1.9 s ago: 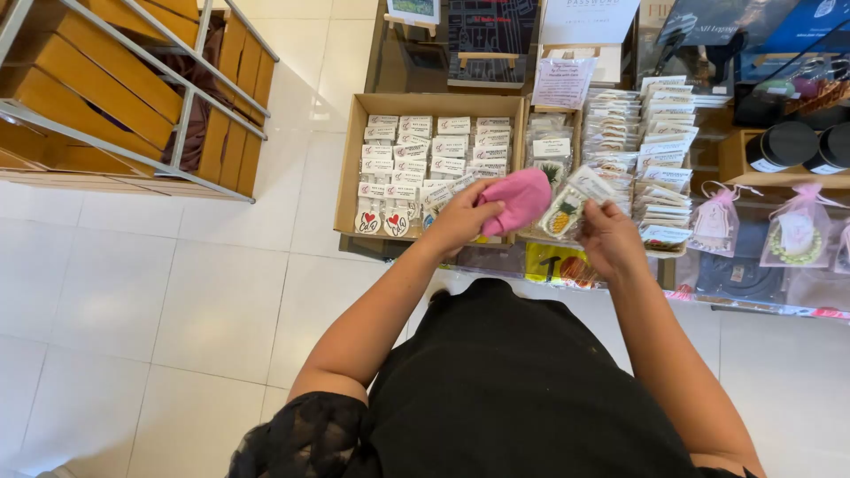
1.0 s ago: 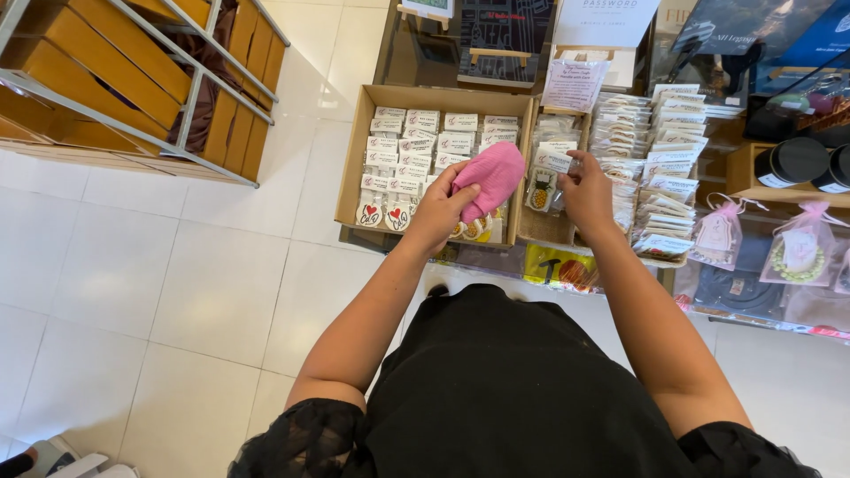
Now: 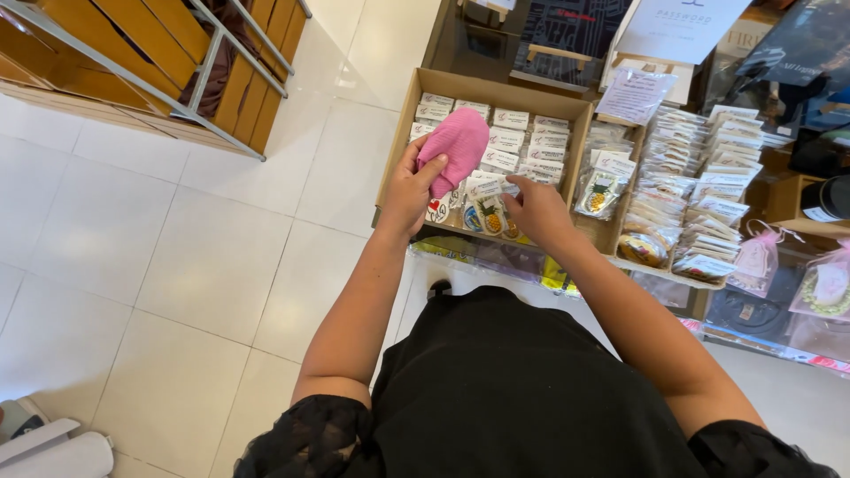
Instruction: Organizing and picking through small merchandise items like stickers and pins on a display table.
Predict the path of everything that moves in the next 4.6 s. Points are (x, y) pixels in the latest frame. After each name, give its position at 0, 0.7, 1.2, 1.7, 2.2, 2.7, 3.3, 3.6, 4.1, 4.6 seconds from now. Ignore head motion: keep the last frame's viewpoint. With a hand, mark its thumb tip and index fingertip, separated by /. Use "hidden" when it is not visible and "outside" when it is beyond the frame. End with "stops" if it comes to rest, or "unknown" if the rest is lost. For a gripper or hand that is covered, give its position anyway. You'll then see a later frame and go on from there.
pink cleaning cloth: (454, 149) (445, 134) (531, 181) (524, 172) (579, 203) (567, 161) (537, 164) (519, 152) (465, 149) (437, 146)
packaged pineapple keychain: (489, 207) (492, 202) (544, 199) (605, 195) (614, 214) (608, 193) (581, 194) stops
left hand: (442, 155)/(438, 134) (431, 139)/(434, 119) (507, 208)/(528, 186) (507, 183)/(523, 159) (576, 206)/(583, 185) (555, 167)/(552, 145) (525, 170)/(523, 147) (506, 158)/(505, 138) (450, 156)/(449, 135) (424, 149)/(426, 131)
right hand: (504, 198)/(508, 179) (491, 210)/(505, 203) (547, 197)/(545, 189) (624, 198)/(620, 195) (632, 209)/(629, 216) (619, 199)/(620, 206) (601, 193)/(603, 188) (605, 193)/(619, 164) (512, 201)/(517, 184) (489, 209)/(497, 207)

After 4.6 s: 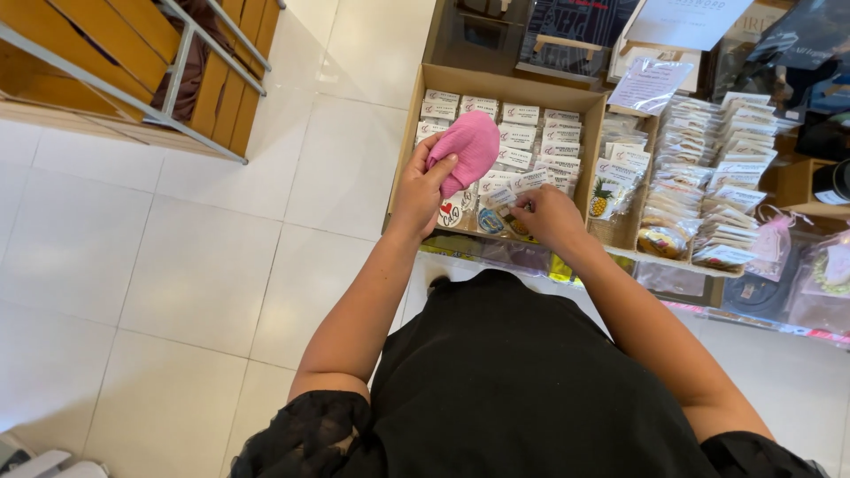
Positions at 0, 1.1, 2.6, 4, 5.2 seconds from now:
pink cleaning cloth: (465, 150) (616, 187) (539, 161) (496, 165) (599, 194)
packaged pineapple keychain: (511, 212) (641, 175) (622, 194) (622, 194) hidden
packaged pineapple keychain: hidden hidden (557, 209) (557, 199) (657, 218)
left hand: (452, 154)/(450, 134) (593, 211)/(610, 194) (523, 169)/(520, 148) (479, 173)/(475, 151) (587, 200)/(589, 181)
right hand: (514, 212)/(520, 208) (648, 194)/(642, 183) (624, 210)/(647, 183) (560, 183)/(565, 175) (658, 217)/(650, 205)

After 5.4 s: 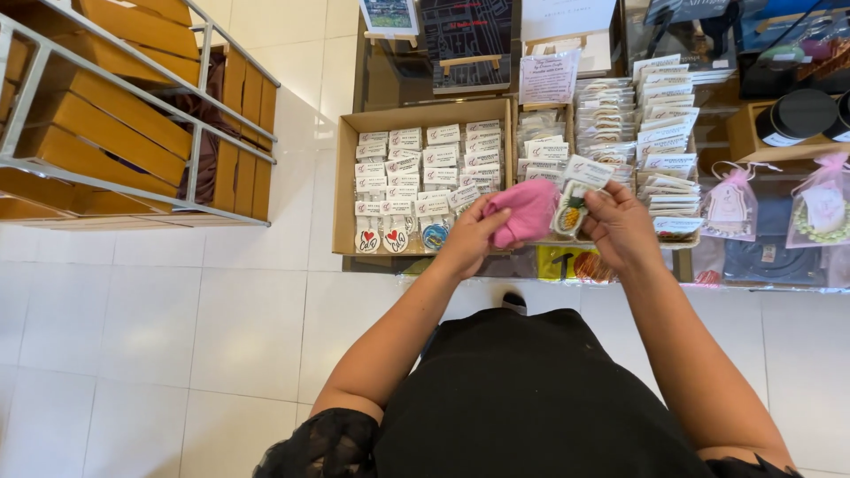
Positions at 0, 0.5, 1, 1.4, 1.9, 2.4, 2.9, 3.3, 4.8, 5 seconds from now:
pink cleaning cloth: (522, 211) (462, 184) (428, 176) (408, 174) (417, 158) (418, 152) (509, 184) (515, 190) (464, 194) (462, 197)
packaged pineapple keychain: (576, 198) (537, 203) (530, 199) (530, 199) (530, 199) hidden hidden hidden hidden hidden
packaged pineapple keychain: hidden (469, 222) (469, 222) (469, 222) (468, 222) (485, 187) (537, 196) (563, 199) (539, 206) (539, 214)
left hand: (506, 210)/(514, 197) (443, 188)/(448, 176) (409, 182)/(413, 167) (388, 180)/(392, 165) (399, 161)/(405, 145) (399, 153)/(407, 138) (494, 206)/(509, 183) (500, 203)/(513, 179) (447, 200)/(447, 186) (446, 203)/(446, 187)
right hand: (592, 193)/(595, 181) (547, 201)/(556, 178) (535, 208)/(546, 177) (486, 194)/(488, 180) (472, 207)/(475, 195) (512, 170)/(512, 168) (557, 186)/(553, 186) (583, 197)/(577, 184) (546, 202)/(553, 171) (543, 198)/(551, 167)

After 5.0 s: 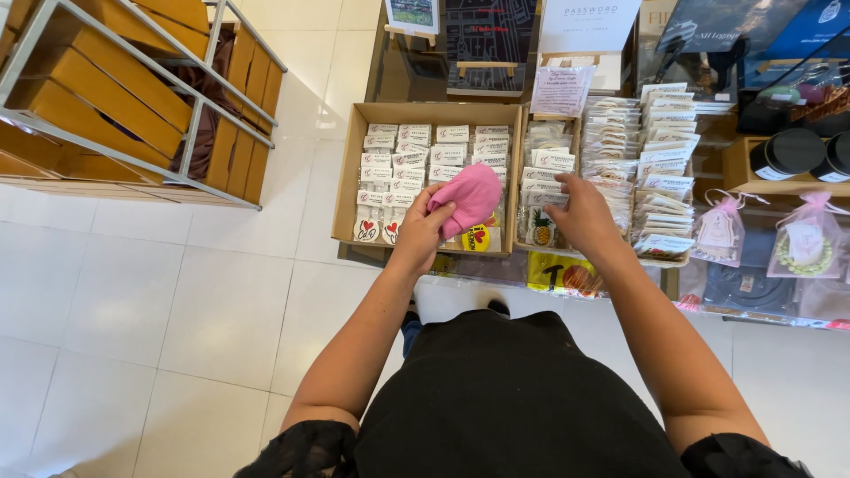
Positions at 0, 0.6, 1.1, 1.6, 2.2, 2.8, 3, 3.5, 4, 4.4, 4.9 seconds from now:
pink cleaning cloth: (467, 198) (469, 204) (468, 210) (473, 210) (471, 211) (424, 181) (444, 189) (475, 207) (478, 191) (511, 243) (624, 337)
left hand: (451, 203)/(452, 186) (452, 208)/(453, 191) (453, 214)/(455, 197) (456, 213)/(458, 197) (455, 216)/(458, 200) (405, 188)/(405, 173) (428, 191)/(433, 180) (463, 212)/(465, 196) (473, 202)/(475, 184) (496, 249)/(506, 232) (605, 356)/(606, 333)
right hand: (547, 208)/(558, 178) (551, 175)/(553, 165) (525, 173)/(537, 145) (528, 176)/(538, 154) (532, 196)/(536, 169) (552, 209)/(550, 192) (557, 224)/(553, 209) (548, 269)/(546, 252) (515, 293)/(514, 275) (547, 296)/(547, 280) (653, 332)/(609, 310)

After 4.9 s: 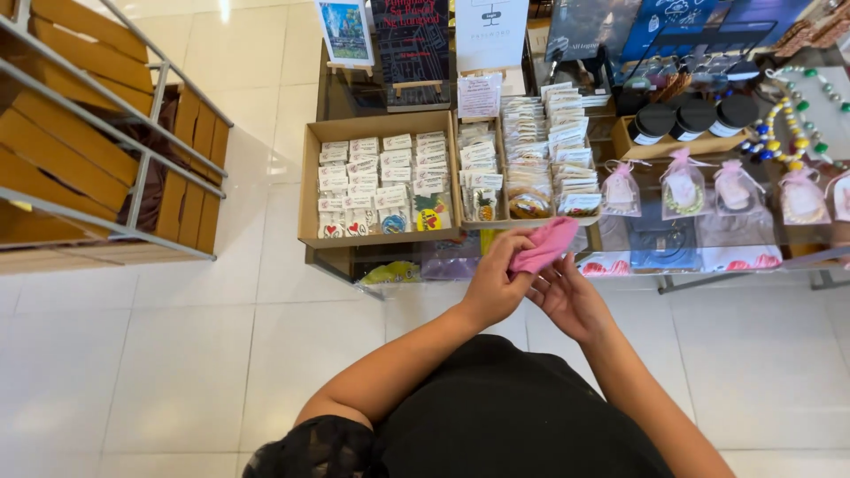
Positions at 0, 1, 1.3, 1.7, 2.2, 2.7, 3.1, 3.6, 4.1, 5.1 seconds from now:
pink cleaning cloth: (545, 246) (645, 269) (602, 259) (545, 226) (504, 206) (435, 152) (453, 185) (443, 182) (424, 178) (417, 182)
left hand: (534, 267)/(531, 246) (660, 274)/(649, 242) (600, 245)/(597, 233) (527, 203)/(544, 204) (500, 193)/(502, 186) (434, 148)/(428, 139) (453, 181)/(447, 167) (435, 177)/(432, 165) (417, 174)/(413, 165) (409, 179)/(410, 168)
right hand: (573, 252)/(538, 246) (634, 275)/(618, 267) (604, 269)/(588, 257) (558, 227)/(557, 217) (512, 210)/(522, 205) (512, 191)/(509, 181) (500, 183)/(492, 171) (489, 182)/(485, 168) (461, 184)/(457, 173) (466, 165)/(470, 157)

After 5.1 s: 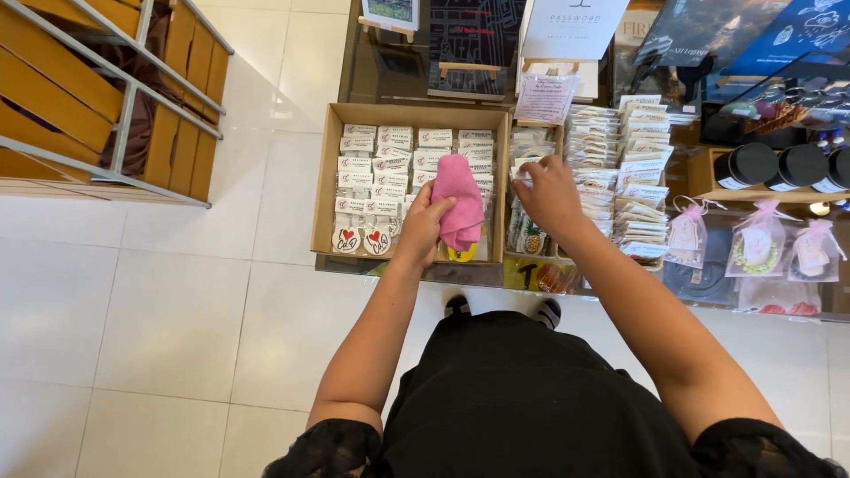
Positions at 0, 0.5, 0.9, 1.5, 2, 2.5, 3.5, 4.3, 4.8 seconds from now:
pink cleaning cloth: (458, 200) (453, 205) (465, 203) (473, 204) (504, 202) (569, 202) (676, 274) (668, 298) (678, 291)
small pink organza pouch with bracelet: (685, 235) (685, 235) (685, 235) (685, 235) (685, 235) (685, 235) (685, 235) (721, 232) (751, 236)
pink organza pouch with green bead bracelet: (756, 244) (756, 244) (756, 244) (756, 244) (756, 244) (756, 244) (756, 244) (756, 244) (798, 252)
left hand: (450, 198)/(451, 180) (447, 201)/(448, 186) (459, 199)/(460, 182) (464, 200)/(466, 180) (483, 180)/(497, 177) (555, 183)/(562, 178) (687, 271)/(663, 241) (676, 297)/(660, 269) (686, 289)/(668, 263)
right hand: (516, 183)/(523, 172) (527, 195)/(534, 172) (533, 192)/(543, 168) (521, 188)/(539, 163) (612, 205)/(611, 191) (599, 237)/(607, 217) (707, 261)/(702, 242) (696, 256)/(693, 238) (731, 264)/(724, 248)

